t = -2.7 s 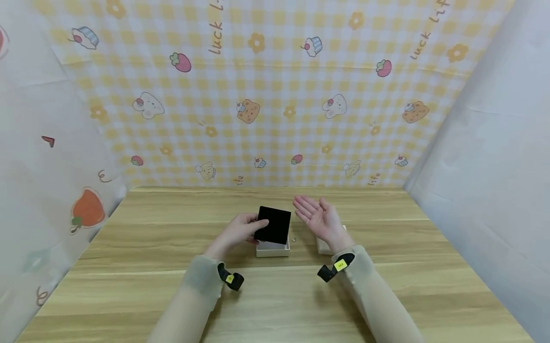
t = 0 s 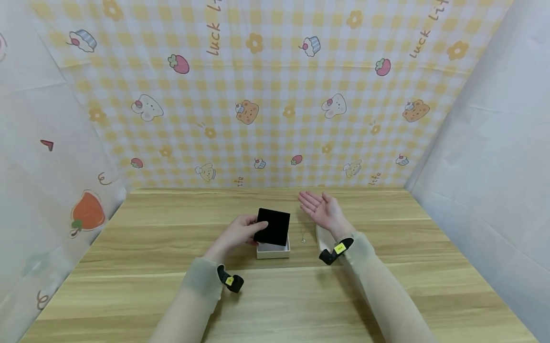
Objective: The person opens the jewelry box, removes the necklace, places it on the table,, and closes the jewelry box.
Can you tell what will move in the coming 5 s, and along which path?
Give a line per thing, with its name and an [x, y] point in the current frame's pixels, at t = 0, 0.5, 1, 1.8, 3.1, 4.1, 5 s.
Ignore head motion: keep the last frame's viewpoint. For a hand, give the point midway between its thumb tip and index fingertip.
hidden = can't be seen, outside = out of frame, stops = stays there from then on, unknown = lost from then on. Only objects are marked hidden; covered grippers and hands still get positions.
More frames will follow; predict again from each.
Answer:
thin chain necklace with pendant: [303, 222] [304, 221] [304, 222] [308, 222] [310, 220] hidden [314, 218]

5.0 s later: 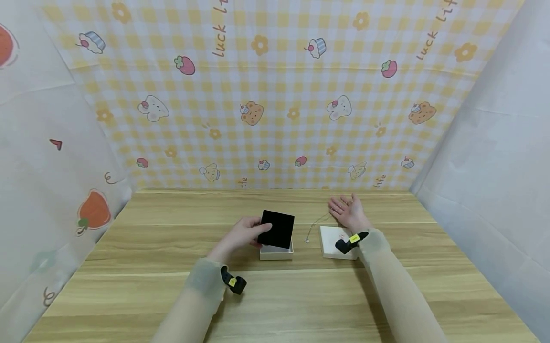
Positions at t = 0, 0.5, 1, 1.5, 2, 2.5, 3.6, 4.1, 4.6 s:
black foam insert: [278, 229] [277, 229] [277, 229] [277, 229] [277, 229] [277, 229] [276, 225] [274, 220] [274, 218]
thin chain necklace with pendant: [318, 220] [319, 220] [321, 219] [323, 218] [326, 217] stops
left hand: [268, 229] [268, 229] [268, 231] [267, 230] [267, 230] [268, 230] [267, 224] [265, 220] [265, 217]

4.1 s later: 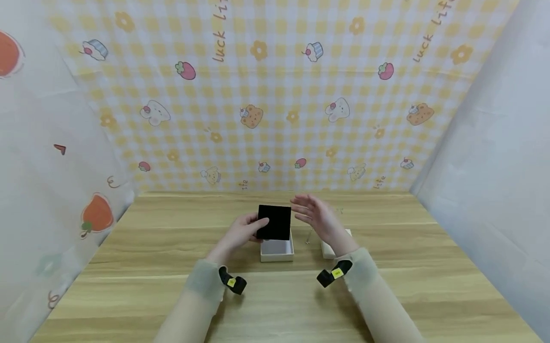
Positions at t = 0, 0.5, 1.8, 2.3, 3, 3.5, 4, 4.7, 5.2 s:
black foam insert: [274, 222] [274, 220] [279, 222] [278, 222] [277, 224] [276, 226] [277, 229] [277, 233] [277, 235]
right hand: [298, 196] [285, 213] [289, 219] [290, 223] [290, 224] [289, 226] [288, 228] [288, 233] [288, 234]

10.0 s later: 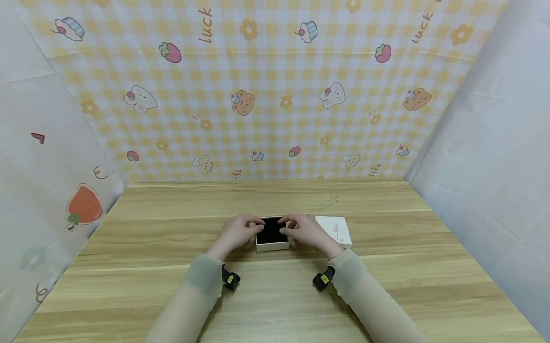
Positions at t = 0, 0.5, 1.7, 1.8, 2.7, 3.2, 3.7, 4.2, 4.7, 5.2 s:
left hand: [261, 226] [261, 227] [262, 230] [261, 230] [256, 216] [256, 225] [256, 229] stops
right hand: [276, 227] [276, 229] [274, 233] [274, 233] [277, 227] [283, 219] [291, 213] [316, 217] [323, 231] [323, 234]

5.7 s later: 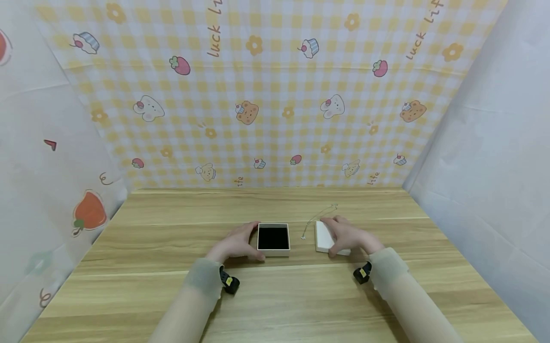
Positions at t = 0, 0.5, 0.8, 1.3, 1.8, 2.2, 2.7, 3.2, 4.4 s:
white jewelry box lid: [328, 237] [320, 234] [314, 232] [307, 231] [301, 232] [294, 233] [286, 235] [282, 236] [272, 237]
right hand: [322, 238] [313, 232] [307, 230] [298, 229] [293, 231] [287, 231] [281, 233] [276, 234] [267, 234]

